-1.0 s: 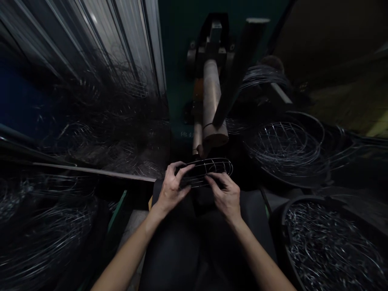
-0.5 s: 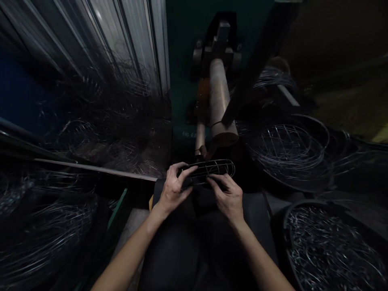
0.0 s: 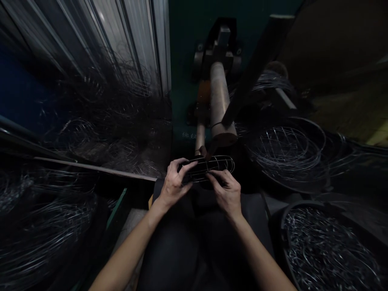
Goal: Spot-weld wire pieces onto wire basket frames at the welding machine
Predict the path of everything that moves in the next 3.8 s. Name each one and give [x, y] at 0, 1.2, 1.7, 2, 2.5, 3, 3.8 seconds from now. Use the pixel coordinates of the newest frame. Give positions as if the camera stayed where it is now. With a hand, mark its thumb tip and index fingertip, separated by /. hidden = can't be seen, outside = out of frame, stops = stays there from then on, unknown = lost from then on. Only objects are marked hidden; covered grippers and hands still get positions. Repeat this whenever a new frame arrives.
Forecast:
round wire basket frame: [206, 168] [208, 178] [225, 206] [212, 185] [212, 182] [210, 185] [208, 168]
short wire piece: hidden hidden hidden hidden hidden [210, 178] [208, 167]
left hand: [189, 180]/[196, 162] [189, 181]/[184, 160] [198, 190]/[194, 172] [195, 188]/[193, 168] [195, 187]/[200, 169] [194, 189]/[201, 171] [194, 180]/[197, 161]

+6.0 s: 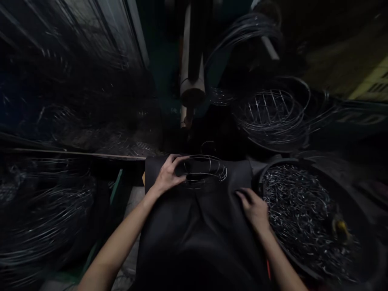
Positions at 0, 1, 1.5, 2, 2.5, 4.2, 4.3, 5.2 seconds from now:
round wire basket frame: [203, 171] [198, 162] [198, 156] [195, 150] [196, 143] [196, 152] [202, 159] [197, 160]
short wire piece: [235, 192] [202, 155] [200, 153] [198, 148] [198, 140] hidden hidden hidden
left hand: [185, 173]/[189, 157] [185, 169]/[189, 150] [185, 165]/[188, 148] [179, 162]/[183, 146] [182, 157]/[183, 140] [177, 157]/[177, 141] [181, 162]/[179, 144] [181, 164]/[185, 146]
right hand: [261, 196]/[256, 187] [205, 165]/[201, 157] [202, 157]/[202, 148] [200, 155]/[198, 153] [201, 149]/[200, 146] unknown

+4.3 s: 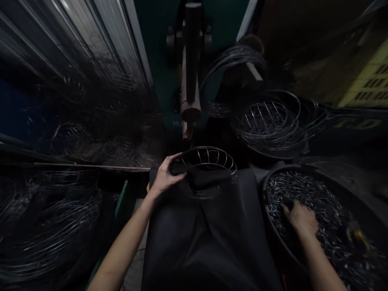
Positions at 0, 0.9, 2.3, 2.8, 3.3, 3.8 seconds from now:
round wire basket frame: [204, 170] [200, 170] [205, 171] [201, 170] [201, 161] [200, 155]
short wire piece: hidden hidden [201, 163] [199, 164] [199, 158] [200, 153]
left hand: [185, 173]/[182, 156] [185, 175]/[187, 157] [192, 177]/[196, 156] [187, 178]/[191, 158] [187, 173]/[189, 155] [187, 168]/[189, 150]

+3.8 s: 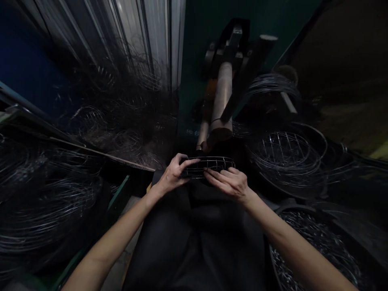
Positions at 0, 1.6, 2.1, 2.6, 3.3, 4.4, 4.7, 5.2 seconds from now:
round wire basket frame: [207, 167] [198, 177] [183, 180] [195, 182] [200, 180] [206, 169] [205, 168] [205, 164]
short wire piece: hidden hidden hidden [219, 198] [202, 175] [206, 168] [206, 167] [207, 163]
left hand: [190, 177]/[198, 160] [179, 178]/[172, 157] [159, 184]/[152, 163] [177, 180]/[181, 163] [183, 184]/[192, 166] [188, 177]/[193, 162] [187, 176]/[193, 161] [188, 171]/[195, 156]

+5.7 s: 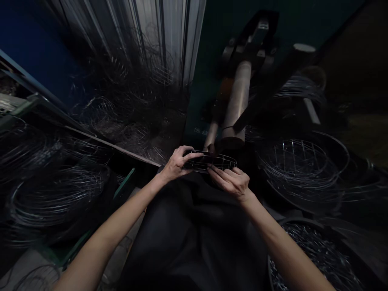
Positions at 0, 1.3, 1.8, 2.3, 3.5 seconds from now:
round wire basket frame: [210, 163] [206, 182] [203, 180] [210, 183] [212, 171]
short wire piece: hidden hidden hidden [244, 204] [213, 167]
left hand: [192, 167]/[201, 154] [186, 182]/[190, 165] [184, 178]/[189, 161] [191, 179]/[201, 164] [193, 177]/[202, 161]
right hand: [212, 172]/[207, 170] [280, 254]/[274, 258] unknown

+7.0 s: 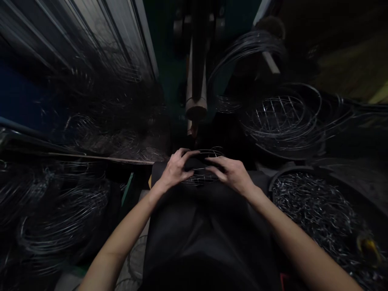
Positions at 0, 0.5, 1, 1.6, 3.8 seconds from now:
round wire basket frame: [203, 166] [202, 159] [204, 154] [204, 152] [196, 169]
short wire piece: [206, 162] [201, 151] [202, 149] [203, 148] hidden
left hand: [192, 169]/[198, 153] [189, 165]/[191, 147] [189, 163]/[190, 145] [192, 162]/[193, 146] [181, 171]/[176, 156]
right hand: [211, 168]/[207, 161] [209, 159]/[199, 158] stops

